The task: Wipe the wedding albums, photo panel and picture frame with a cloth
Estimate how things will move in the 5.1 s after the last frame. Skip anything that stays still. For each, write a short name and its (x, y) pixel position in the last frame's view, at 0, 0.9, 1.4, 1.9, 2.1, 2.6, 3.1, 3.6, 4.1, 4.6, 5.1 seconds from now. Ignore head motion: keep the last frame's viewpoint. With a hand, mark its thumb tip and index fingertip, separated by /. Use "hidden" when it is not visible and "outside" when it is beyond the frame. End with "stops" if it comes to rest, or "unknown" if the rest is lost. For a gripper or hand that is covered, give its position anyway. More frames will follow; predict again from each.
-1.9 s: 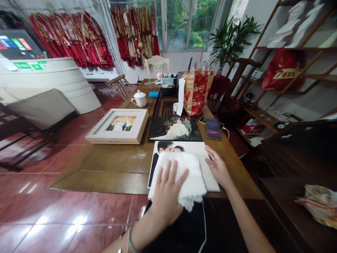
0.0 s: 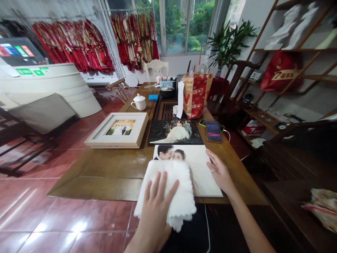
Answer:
white cloth with scalloped edges: (166, 191) (175, 178) (179, 158) (188, 188) (191, 189) (191, 155) (191, 178) (185, 165) (193, 184) (180, 158) (167, 170)
left hand: (159, 218)/(177, 181) (178, 204)/(186, 172) (186, 174)/(187, 151) (198, 216)/(197, 177) (201, 218)/(200, 178) (201, 173)/(200, 150) (200, 203)/(202, 170) (193, 187)/(194, 160) (207, 208)/(202, 174) (183, 175)/(190, 154) (164, 189)/(177, 164)
right hand: (208, 162)/(206, 151) (207, 163)/(206, 151) (207, 163)/(206, 152) (207, 163)/(205, 152) (208, 163)/(205, 152) (209, 165)/(208, 150) (207, 166)/(203, 153) (206, 164)/(200, 156) stops

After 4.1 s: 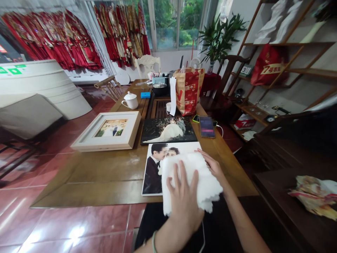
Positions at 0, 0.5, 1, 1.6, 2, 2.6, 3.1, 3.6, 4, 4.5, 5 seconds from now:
white cloth with scalloped edges: (189, 181) (174, 156) (162, 169) (177, 148) (173, 189) (155, 158) (163, 172) (158, 158) (167, 187) (182, 156) (176, 194)
left hand: (203, 204)/(197, 171) (178, 173)/(185, 152) (160, 189)/(172, 163) (174, 162)/(189, 147) (166, 216)/(186, 182) (154, 174)/(165, 152) (161, 194)/(175, 167) (159, 176)/(168, 152) (166, 213)/(178, 178) (192, 172)/(190, 149) (177, 224)/(187, 186)

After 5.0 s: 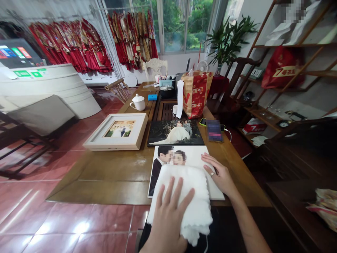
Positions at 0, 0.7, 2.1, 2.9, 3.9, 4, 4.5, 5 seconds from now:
white cloth with scalloped edges: (182, 198) (195, 191) (169, 162) (168, 189) (172, 194) (167, 181) (185, 162) (174, 187)
left hand: (182, 229)/(193, 191) (209, 215)/(202, 179) (166, 181)/(180, 158) (163, 217)/(182, 183) (159, 223)/(185, 188) (157, 205)/(180, 176) (192, 181)/(196, 156) (165, 213)/(187, 182)

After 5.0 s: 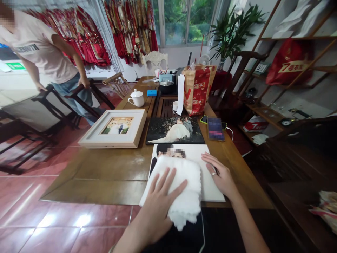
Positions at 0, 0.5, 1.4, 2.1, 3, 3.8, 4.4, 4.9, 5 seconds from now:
white cloth with scalloped edges: (173, 187) (165, 150) (166, 149) (190, 176) (190, 199) (195, 192) (186, 165) (176, 181) (171, 165)
left hand: (163, 214)/(187, 183) (163, 164)/(172, 145) (169, 162)/(174, 142) (195, 203)/(200, 170) (192, 236)/(206, 198) (206, 216)/(206, 184) (194, 187)/(196, 159) (178, 207)/(190, 176) (172, 184)/(182, 160)

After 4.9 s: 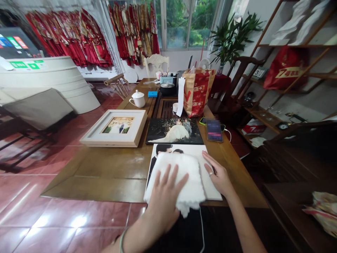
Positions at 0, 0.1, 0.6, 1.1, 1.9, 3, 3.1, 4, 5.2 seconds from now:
white cloth with scalloped edges: (175, 179) (170, 164) (166, 186) (186, 157) (179, 172) (164, 152) (166, 153) (184, 151) (191, 180)
left hand: (176, 205)/(188, 175) (171, 183)/(181, 159) (155, 216)/(180, 182) (187, 175)/(196, 157) (183, 194)/(189, 167) (165, 167)/(171, 147) (167, 167)/(172, 147) (183, 166)/(194, 148) (202, 203)/(197, 169)

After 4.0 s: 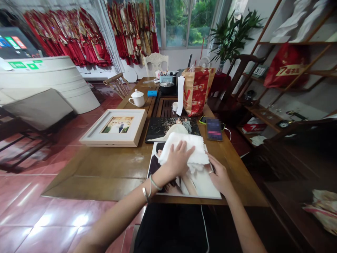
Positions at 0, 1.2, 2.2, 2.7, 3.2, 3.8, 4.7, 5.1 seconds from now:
white cloth with scalloped edges: (184, 150) (191, 179) (170, 152) (183, 189) (185, 159) (185, 190) (178, 188) (169, 159)
left hand: (183, 165)/(194, 147) (202, 202)/(196, 168) (185, 169)/(180, 146) (191, 220)/(195, 181) (198, 177)/(192, 150) (194, 222)/(197, 182) (184, 216)/(190, 181) (171, 177)/(179, 155)

